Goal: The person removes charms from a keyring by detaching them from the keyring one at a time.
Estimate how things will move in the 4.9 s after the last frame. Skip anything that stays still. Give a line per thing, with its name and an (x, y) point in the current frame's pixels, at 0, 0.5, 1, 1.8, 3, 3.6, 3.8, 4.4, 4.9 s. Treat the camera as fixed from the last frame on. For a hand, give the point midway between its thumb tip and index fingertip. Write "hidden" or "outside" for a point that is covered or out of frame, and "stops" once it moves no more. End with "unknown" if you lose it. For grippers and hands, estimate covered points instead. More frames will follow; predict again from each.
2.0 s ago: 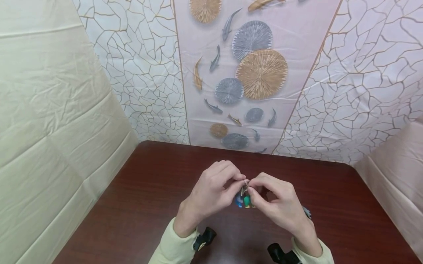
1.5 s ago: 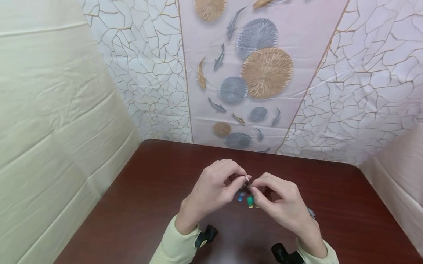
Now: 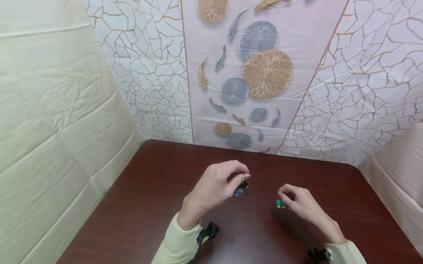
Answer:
keyring with silver keys: (244, 186) (244, 186) (243, 186) (244, 185) (245, 187) (245, 192) (246, 192) (249, 193) (249, 195)
green and yellow charm: (280, 203) (269, 203) stops
gray-blue animal charm: (239, 192) (239, 193) (238, 193) (240, 193) (241, 195) (240, 198) (241, 199) (245, 200) (248, 202)
right hand: (281, 194) (271, 194) (270, 194) (276, 186) (253, 189) (248, 190) (248, 188) (253, 186) (253, 189)

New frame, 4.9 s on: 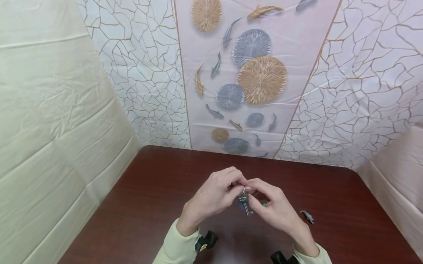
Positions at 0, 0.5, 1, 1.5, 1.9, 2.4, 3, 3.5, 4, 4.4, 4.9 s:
keyring with silver keys: (244, 199) (241, 199) (245, 199) (251, 196) stops
gray-blue animal charm: (243, 207) hidden hidden hidden hidden hidden hidden hidden (269, 200) (269, 200) (268, 194)
left hand: (249, 185) (248, 184) (251, 189) (256, 189) (258, 190) stops
right hand: (248, 193) (243, 197) (252, 195) (260, 191) (262, 190) (260, 189) (259, 191) (259, 194) (261, 195) stops

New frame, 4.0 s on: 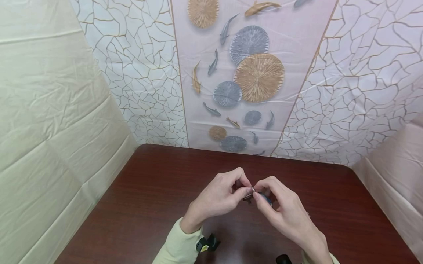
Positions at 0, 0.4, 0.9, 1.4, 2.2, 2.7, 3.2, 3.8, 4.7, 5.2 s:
gray-blue animal charm: (266, 199) (266, 198) (266, 193) (269, 197) (269, 200) (271, 203) (271, 206) (270, 207) (270, 204) (272, 203)
left hand: (253, 189) (253, 188) (254, 191) (253, 187) (255, 188) (256, 193) (255, 200) (253, 202) (256, 193) (256, 192)
right hand: (259, 194) (258, 192) (260, 194) (260, 194) (259, 198) (260, 201) (261, 205) (259, 206) (258, 202) (260, 200)

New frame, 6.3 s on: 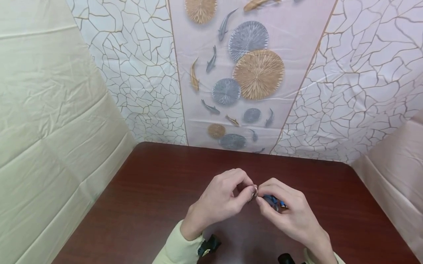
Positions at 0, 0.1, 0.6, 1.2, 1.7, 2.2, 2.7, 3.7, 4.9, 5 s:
keyring with silver keys: (254, 193) (254, 193) (254, 194) (254, 195) (253, 194) (254, 193) (252, 196) (244, 185) (205, 183) (203, 183)
gray-blue animal charm: (272, 202) (272, 202) (271, 202) (271, 202) (270, 200) (271, 201) (271, 201) (265, 198) (249, 200) (249, 200)
left hand: (255, 188) (256, 188) (256, 189) (254, 189) (256, 187) (254, 188) (253, 188) (246, 180) (210, 180) (209, 180)
right hand: (260, 198) (260, 198) (260, 199) (259, 198) (259, 196) (260, 198) (260, 198) (256, 198) (251, 192) (252, 193)

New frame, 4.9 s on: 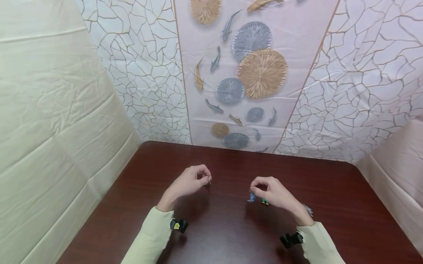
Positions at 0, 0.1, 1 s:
keyring with silver keys: (209, 181) (207, 181) (193, 185)
left hand: (214, 178) (212, 178) (202, 177)

